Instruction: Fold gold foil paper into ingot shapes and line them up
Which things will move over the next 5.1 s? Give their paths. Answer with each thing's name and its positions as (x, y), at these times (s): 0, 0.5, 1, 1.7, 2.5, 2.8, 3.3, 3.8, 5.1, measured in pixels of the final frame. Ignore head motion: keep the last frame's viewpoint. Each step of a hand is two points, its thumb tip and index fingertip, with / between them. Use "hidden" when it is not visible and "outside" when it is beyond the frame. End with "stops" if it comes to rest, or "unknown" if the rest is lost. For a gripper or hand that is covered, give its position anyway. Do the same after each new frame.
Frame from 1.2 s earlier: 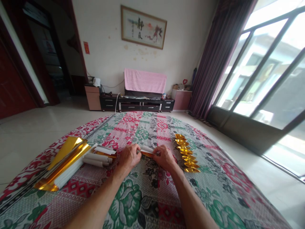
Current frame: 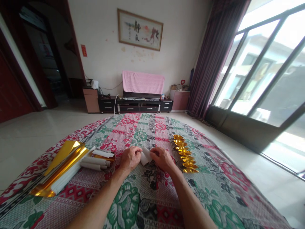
left hand: (138, 152)/(141, 152) (137, 152)/(143, 150) (138, 152)/(144, 151) (137, 152)/(144, 151) (143, 155)/(145, 156) (144, 155)/(146, 155) (146, 157)/(147, 157) (145, 157)/(146, 156) (140, 155)/(145, 152)
right hand: (151, 155)/(150, 154) (153, 155)/(150, 149) (154, 156)/(150, 151) (149, 159)/(142, 157) (155, 150)/(151, 146) (154, 149)/(151, 146) (153, 151)/(149, 147) (150, 155)/(146, 150) (146, 160)/(142, 157)

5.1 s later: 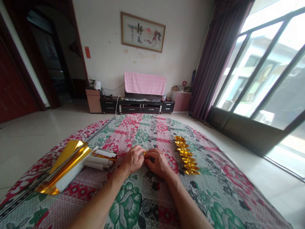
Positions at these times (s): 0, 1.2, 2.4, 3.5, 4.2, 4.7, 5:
right hand: (148, 160)/(144, 158) (149, 157)/(147, 155) (150, 157)/(149, 153) (149, 164)/(145, 163) (150, 165)/(146, 164) stops

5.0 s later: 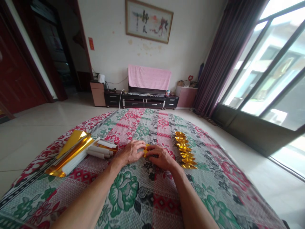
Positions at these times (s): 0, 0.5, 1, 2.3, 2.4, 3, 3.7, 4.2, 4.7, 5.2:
right hand: (150, 157)/(145, 157) (148, 157)/(144, 157) (148, 156)/(145, 156) (146, 152)/(145, 154) stops

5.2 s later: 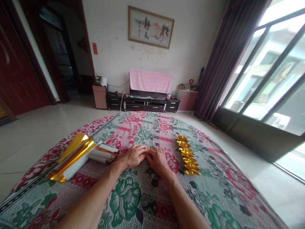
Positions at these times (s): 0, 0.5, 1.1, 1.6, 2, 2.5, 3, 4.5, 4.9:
left hand: (145, 155)/(149, 153) (145, 157)/(149, 151) (143, 156)/(148, 151) (146, 156)/(149, 152) (144, 157)/(149, 152) (143, 157)/(148, 151) (142, 157)/(149, 151) (143, 155)/(149, 144) (143, 151)/(143, 151)
right hand: (148, 154)/(147, 156) (148, 155)/(147, 155) (148, 155)/(147, 155) (148, 154)/(147, 155) (148, 154)/(147, 155) (147, 156)/(147, 155) (149, 155)/(147, 153) (157, 154)/(153, 145) (154, 152)/(153, 143)

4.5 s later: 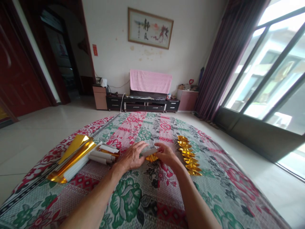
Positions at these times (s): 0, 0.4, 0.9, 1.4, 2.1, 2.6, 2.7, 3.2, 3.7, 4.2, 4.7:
left hand: (143, 156)/(150, 145) (143, 151)/(143, 152) (146, 153)/(148, 155) (146, 155)/(149, 157) (147, 157)/(149, 160) (150, 159)/(150, 161) (150, 159)/(149, 160) (147, 158)/(148, 160) (143, 157)/(146, 159) (146, 154)/(147, 157) (145, 154)/(146, 157)
right hand: (157, 154)/(154, 145) (155, 153)/(154, 144) (150, 156)/(150, 150) (157, 158)/(149, 152) (156, 161)/(151, 162) (155, 163)/(151, 161) (155, 163)/(151, 159) (153, 159)/(149, 158) (151, 161)/(147, 161) (154, 160)/(151, 162) (157, 160)/(151, 160)

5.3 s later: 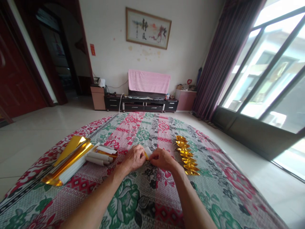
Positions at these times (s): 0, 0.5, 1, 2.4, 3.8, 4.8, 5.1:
left hand: (143, 154)/(143, 157) (144, 155)/(143, 158) (144, 155)/(143, 158) (144, 155)/(143, 157) (142, 155)/(145, 157) (145, 159)/(149, 152) (144, 155)/(148, 154)
right hand: (154, 161)/(151, 163) (151, 158)/(153, 163) (152, 159)/(152, 162) (150, 159)/(150, 160) (149, 157)/(147, 158) (149, 153)/(144, 149) (152, 152)/(147, 148)

